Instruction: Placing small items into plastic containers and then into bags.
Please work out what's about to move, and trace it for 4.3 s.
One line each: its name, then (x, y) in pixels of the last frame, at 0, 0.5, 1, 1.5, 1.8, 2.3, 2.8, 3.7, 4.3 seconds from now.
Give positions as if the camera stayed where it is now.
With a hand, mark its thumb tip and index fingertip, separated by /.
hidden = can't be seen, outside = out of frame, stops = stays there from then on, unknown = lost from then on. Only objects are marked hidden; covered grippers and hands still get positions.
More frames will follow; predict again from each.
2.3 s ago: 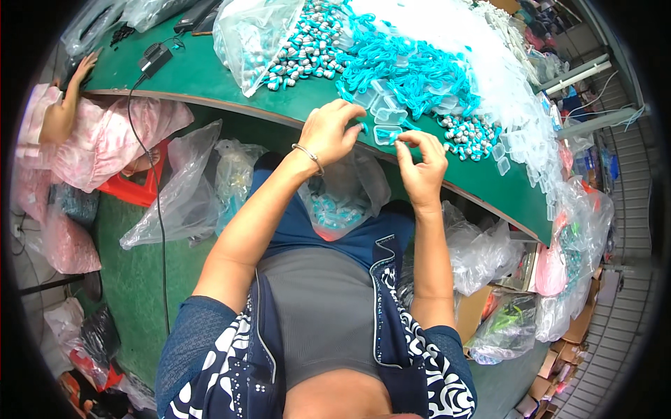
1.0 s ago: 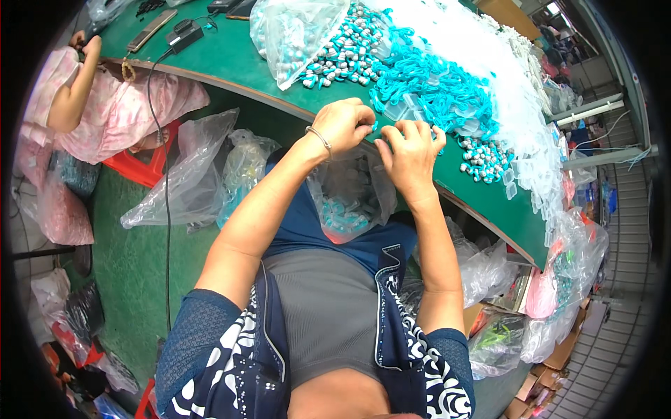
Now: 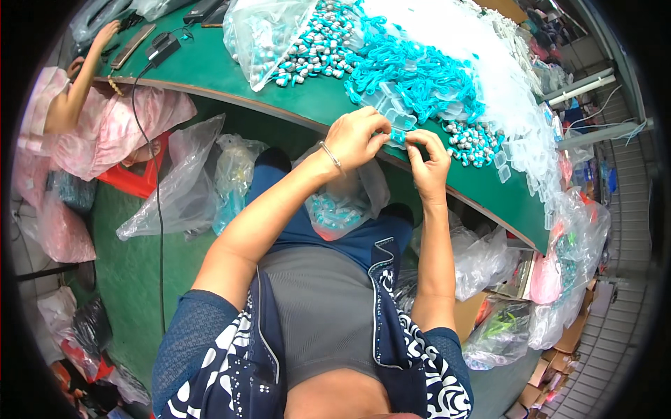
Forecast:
turquoise and gray earplug: (382, 130) (396, 137) (397, 139) hidden hidden hidden hidden hidden hidden
left hand: (386, 139)/(386, 133) (386, 138)/(387, 134) (388, 140)/(394, 131) (386, 146)/(389, 130) (387, 146)/(391, 123) (388, 140)/(392, 122) (389, 137)/(389, 126) (387, 138)/(392, 121) (390, 136)/(393, 119)
right hand: (409, 145)/(409, 138) (402, 145)/(404, 139) (402, 145)/(404, 137) (409, 141)/(412, 128) (412, 130)/(412, 117) (398, 146)/(403, 130) (397, 142)/(402, 129) stops

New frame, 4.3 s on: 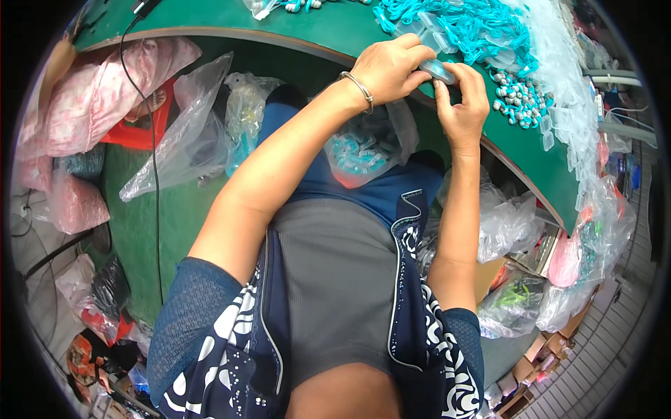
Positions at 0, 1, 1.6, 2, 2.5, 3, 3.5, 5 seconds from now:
clear hinged plastic case: (437, 71) (441, 74) (368, 135) (360, 151) hidden hidden hidden hidden
clear hinged plastic case: (503, 59) (503, 59) (503, 59) (503, 59) (503, 59) (453, 33) (441, 88) (438, 81)
coiled turquoise cord: hidden hidden (456, 71) (456, 71) (456, 71) (456, 71) hidden (433, 84)
left hand: (427, 75)/(432, 56) (430, 77)/(435, 62) (432, 62)/(438, 47) (428, 62)/(432, 55) (418, 58)/(426, 53) (424, 68)/(430, 49) (425, 91)/(433, 64) (428, 105)/(429, 74)
right hand: (437, 81)/(445, 64) (439, 81)/(446, 67) (375, 142)/(379, 130) (357, 156)/(359, 142) (446, 67)/(456, 56) (472, 47)/(473, 45) (458, 75)/(458, 74) (441, 95)/(445, 90)

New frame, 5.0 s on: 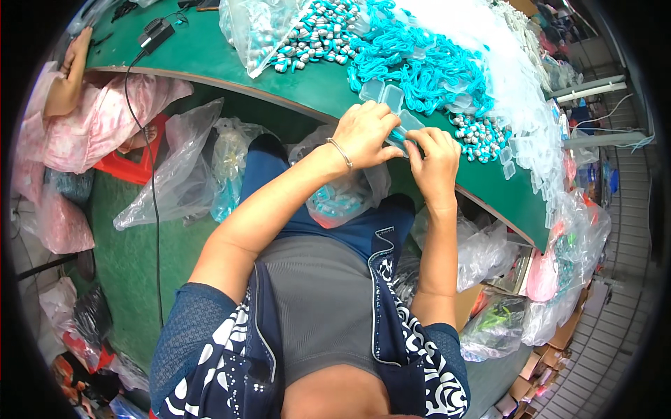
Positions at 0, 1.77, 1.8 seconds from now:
left hand: (396, 152)/(396, 124) (364, 108)/(367, 99) (371, 116)/(375, 107)
right hand: (406, 142)/(410, 138) (429, 154)/(434, 149) (426, 154)/(430, 148)

